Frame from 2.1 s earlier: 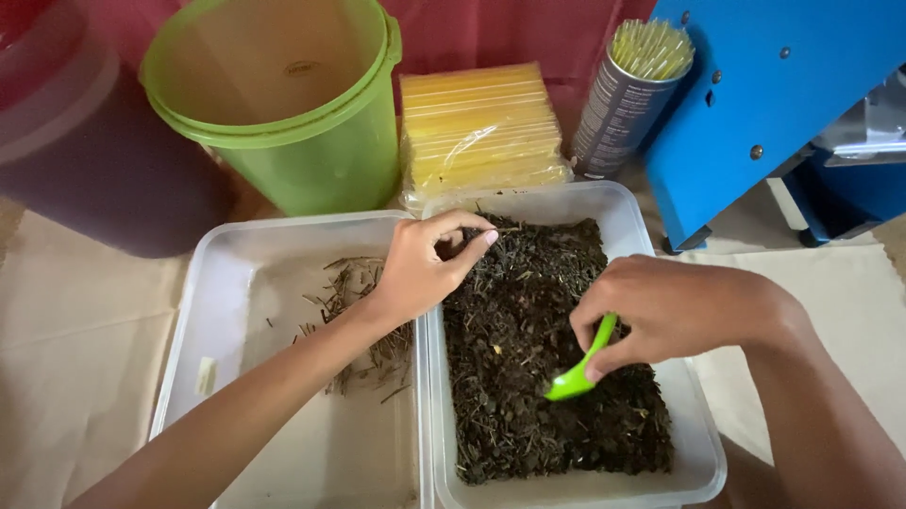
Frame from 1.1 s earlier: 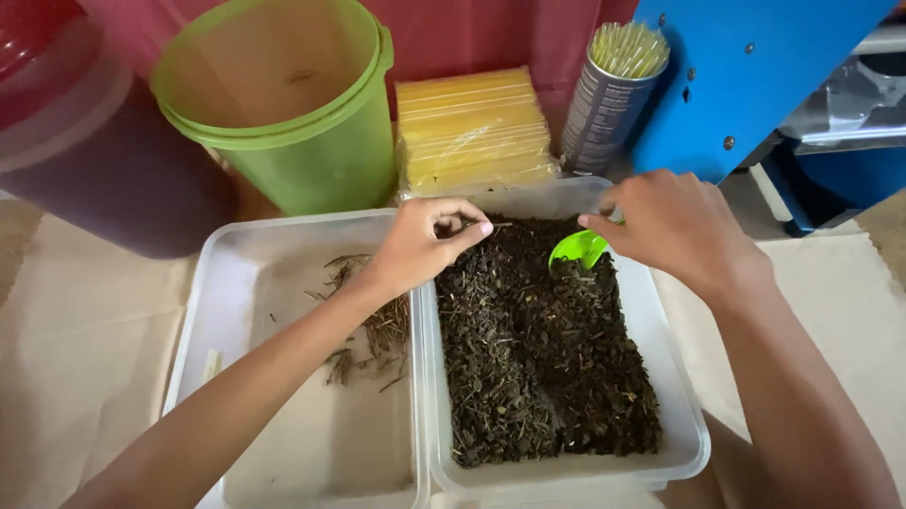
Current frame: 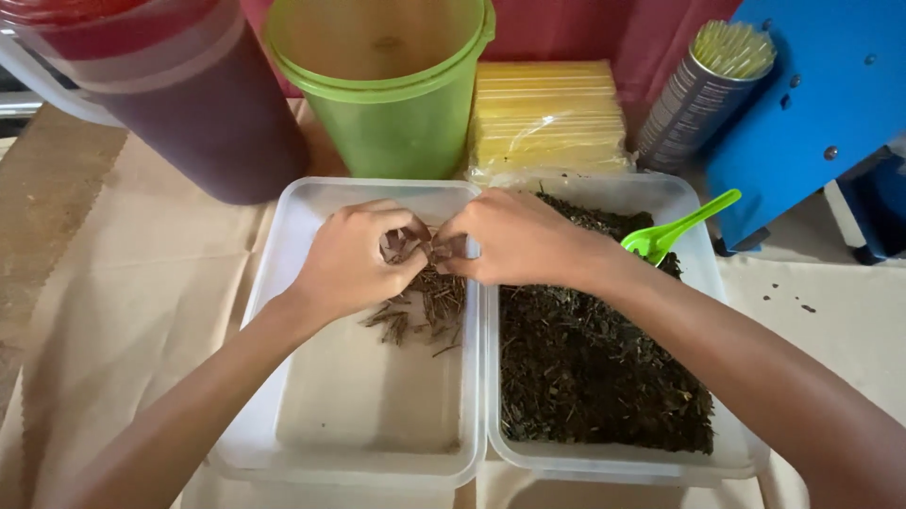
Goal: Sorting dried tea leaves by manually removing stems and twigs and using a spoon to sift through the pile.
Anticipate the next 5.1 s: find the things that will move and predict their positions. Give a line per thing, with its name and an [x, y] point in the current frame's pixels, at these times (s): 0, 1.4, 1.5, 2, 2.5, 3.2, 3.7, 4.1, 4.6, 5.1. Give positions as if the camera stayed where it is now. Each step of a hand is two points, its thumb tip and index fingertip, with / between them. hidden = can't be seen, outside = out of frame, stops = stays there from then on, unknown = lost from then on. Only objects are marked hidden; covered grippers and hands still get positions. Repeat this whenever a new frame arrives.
green plastic spoon: [674, 230] [645, 229] [665, 223] [703, 339] [634, 362] [638, 394] [579, 426] [577, 370] [617, 255] [647, 380]
left hand: [426, 254]/[418, 242] [588, 241]/[592, 229] [584, 236]/[585, 229] [578, 232]/[582, 236] [578, 223]/[580, 235] [574, 229]/[579, 232] [574, 227]/[579, 231] [572, 223]/[581, 228] [570, 213]/[575, 218] [571, 214]/[575, 216]
right hand: [442, 266]/[447, 250] [645, 223]/[623, 219] [651, 204]/[642, 218] [681, 302]/[701, 317] [612, 332]/[602, 345] [641, 394]/[645, 406] [601, 410]/[610, 413] [598, 364]/[596, 377] [641, 254]/[641, 276] [659, 392]/[648, 382]

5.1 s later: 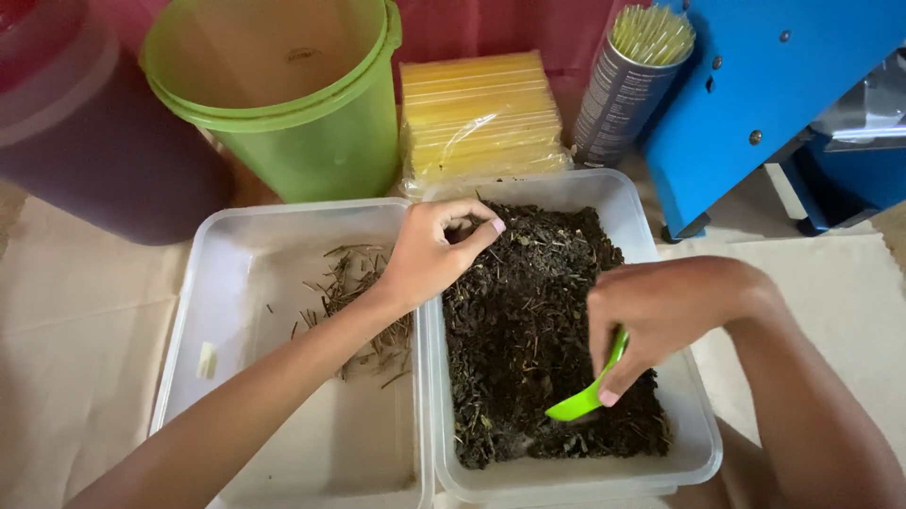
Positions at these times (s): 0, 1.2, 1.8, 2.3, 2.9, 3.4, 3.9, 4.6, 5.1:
green plastic spoon: [593, 392] [634, 340] [529, 320] [550, 250] [610, 199] [590, 221] [593, 235] [585, 236] [585, 236]
left hand: [502, 225]/[508, 226] [504, 233]/[515, 233] [501, 226]/[510, 229] [492, 216]/[505, 208] [486, 254]/[493, 254] [495, 249]/[512, 240] [502, 253]/[514, 249] [495, 232]/[511, 219] [497, 233]/[511, 216]
right hand: [603, 406]/[596, 393] [643, 345]/[647, 348] [543, 329]/[538, 329] [561, 257]/[550, 255] [607, 222]/[611, 193] [586, 231]/[596, 225] [594, 236]/[588, 237] [542, 236]/[528, 235] [542, 228]/[531, 218]

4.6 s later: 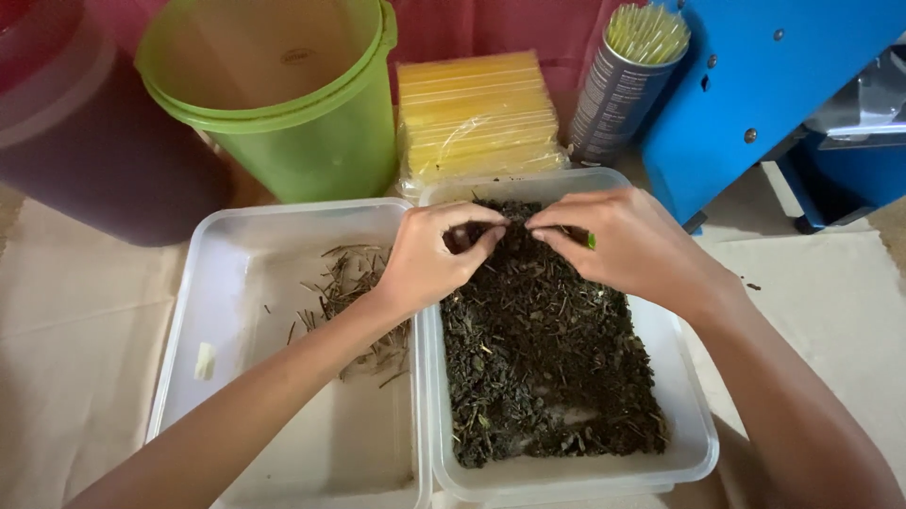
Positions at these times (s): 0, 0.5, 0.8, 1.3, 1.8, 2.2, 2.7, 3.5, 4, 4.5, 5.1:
green plastic spoon: [590, 240] [590, 240] [590, 240] [590, 240] [590, 240] [590, 240] [590, 240] [590, 240] [590, 240] [593, 239] [619, 244]
thin brown tea stem: hidden [513, 220] [509, 230] [511, 228] [513, 238] [510, 230] [503, 220] [409, 268] hidden hidden hidden
left hand: [495, 231]/[511, 219] [497, 232]/[511, 216] [503, 239]/[517, 228] [500, 235]/[508, 229] [508, 242]/[510, 233] [506, 238]/[512, 229] [496, 226]/[506, 219] [410, 279]/[405, 275] [488, 283]/[491, 260] [504, 229]/[495, 237] [502, 274]/[502, 264]
right hand: [543, 235]/[528, 235] [542, 228]/[531, 218] [530, 235]/[517, 237] [522, 239]/[514, 220] [514, 246]/[511, 239] [523, 236]/[511, 229] [512, 224]/[509, 218] [418, 291]/[424, 274] [606, 314]/[577, 264] [634, 269]/[648, 260] [637, 252]/[651, 241]

